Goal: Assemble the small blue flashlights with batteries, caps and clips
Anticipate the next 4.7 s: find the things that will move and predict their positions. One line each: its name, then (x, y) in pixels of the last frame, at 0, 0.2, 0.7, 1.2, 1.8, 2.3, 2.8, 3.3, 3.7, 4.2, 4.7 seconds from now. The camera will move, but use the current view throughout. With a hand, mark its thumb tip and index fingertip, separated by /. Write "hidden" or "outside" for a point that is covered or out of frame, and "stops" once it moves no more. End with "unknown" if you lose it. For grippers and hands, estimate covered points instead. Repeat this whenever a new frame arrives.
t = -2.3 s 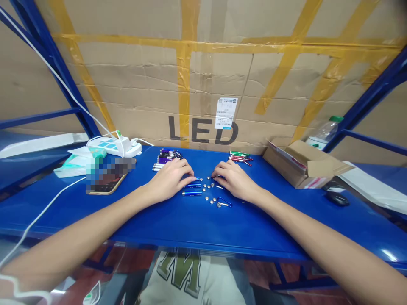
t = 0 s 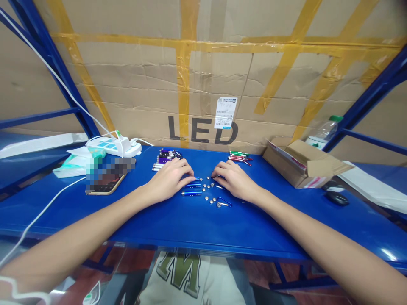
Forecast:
right hand: (214, 176)/(212, 179) (214, 177)/(212, 179) (215, 176)/(213, 179) (215, 176)/(214, 179) (215, 177)/(216, 180) (213, 177)/(206, 176) (211, 179)/(206, 180) (211, 179)/(209, 182) (212, 179)/(214, 181) (206, 187)/(209, 187) (209, 187)/(210, 188)

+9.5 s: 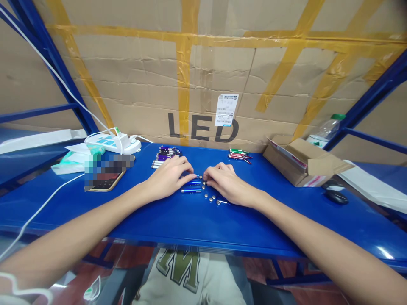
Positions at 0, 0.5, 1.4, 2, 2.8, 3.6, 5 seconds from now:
right hand: (208, 180)/(207, 184) (206, 183)/(201, 183) (205, 187)/(202, 185) (204, 187)/(202, 187) (205, 197)/(203, 195) (206, 197)/(206, 195) (211, 199)/(205, 195)

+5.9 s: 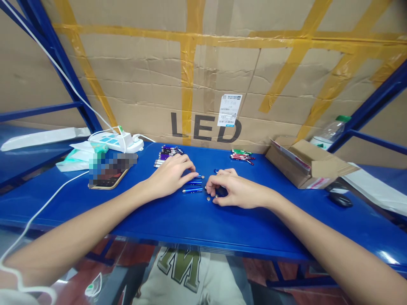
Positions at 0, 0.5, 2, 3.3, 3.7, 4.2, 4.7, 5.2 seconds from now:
blue flashlight body: (193, 191) (193, 191) (193, 191) (193, 189) (194, 187) (194, 181) (196, 186) (197, 182)
left hand: (198, 173)/(193, 174) (198, 173)/(193, 174) (199, 173)/(193, 174) (200, 192)/(197, 187) (199, 190)/(198, 187) (201, 184)/(203, 179) (204, 181)/(198, 178) (203, 187)/(199, 182)
right hand: (214, 200)/(212, 196) (218, 199)/(212, 196) (222, 197)/(218, 192) (219, 191)/(217, 188) (220, 181)/(217, 183) (218, 189)/(213, 188) (213, 201)/(209, 196) (214, 201)/(208, 194)

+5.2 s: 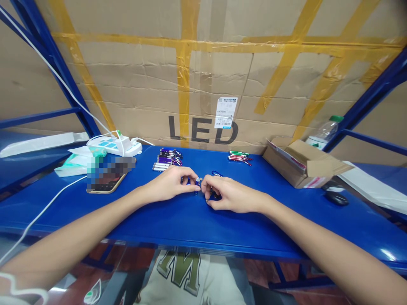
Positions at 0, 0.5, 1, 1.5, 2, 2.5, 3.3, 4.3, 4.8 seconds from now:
silver button battery: (207, 200) (208, 187) (206, 187) (206, 187) (206, 187) hidden hidden hidden hidden
silver button battery: (215, 196) (215, 196) (215, 196) (215, 196) (215, 196) (215, 196) (215, 196) (207, 186) (205, 186)
left hand: (201, 189)/(197, 184) (205, 193)/(201, 190) (204, 194)/(204, 196) (205, 196)/(205, 195) (205, 195)/(205, 193) (204, 192)/(205, 187) (204, 189)/(206, 185) (204, 192)/(204, 191) (204, 192)/(205, 190)
right hand: (212, 203)/(206, 196) (212, 189)/(203, 172) (207, 189)/(199, 169) (207, 189)/(199, 168) (207, 189)/(199, 168) (214, 179)/(204, 164) (219, 198)/(214, 192) (211, 189)/(205, 178) (209, 189)/(204, 178)

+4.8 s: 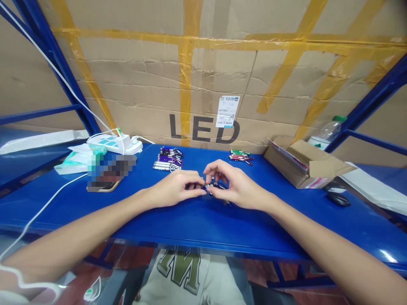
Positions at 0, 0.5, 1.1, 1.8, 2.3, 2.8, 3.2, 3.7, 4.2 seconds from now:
blue flashlight body: (200, 186) (200, 182) (200, 182) (199, 186) (194, 179) (199, 182) stops
silver button battery: (211, 193) (212, 192) (211, 187) (206, 186) hidden hidden hidden hidden hidden
flashlight cap with blue clip: (227, 202) (227, 202) (227, 202) (227, 202) (223, 202) (222, 193) stops
left hand: (206, 192)/(206, 190) (205, 187)/(205, 184) (204, 188)/(204, 184) (204, 190)/(204, 188) (203, 181)/(201, 179) (204, 187)/(204, 185) (202, 186)/(204, 184) stops
right hand: (210, 189)/(205, 177) (215, 191)/(212, 185) (215, 189)/(210, 182) (209, 187)/(202, 171) (227, 202)/(225, 202) (215, 179)/(214, 178) (211, 183)/(210, 183) (213, 180)/(211, 181) (213, 179)/(211, 178)

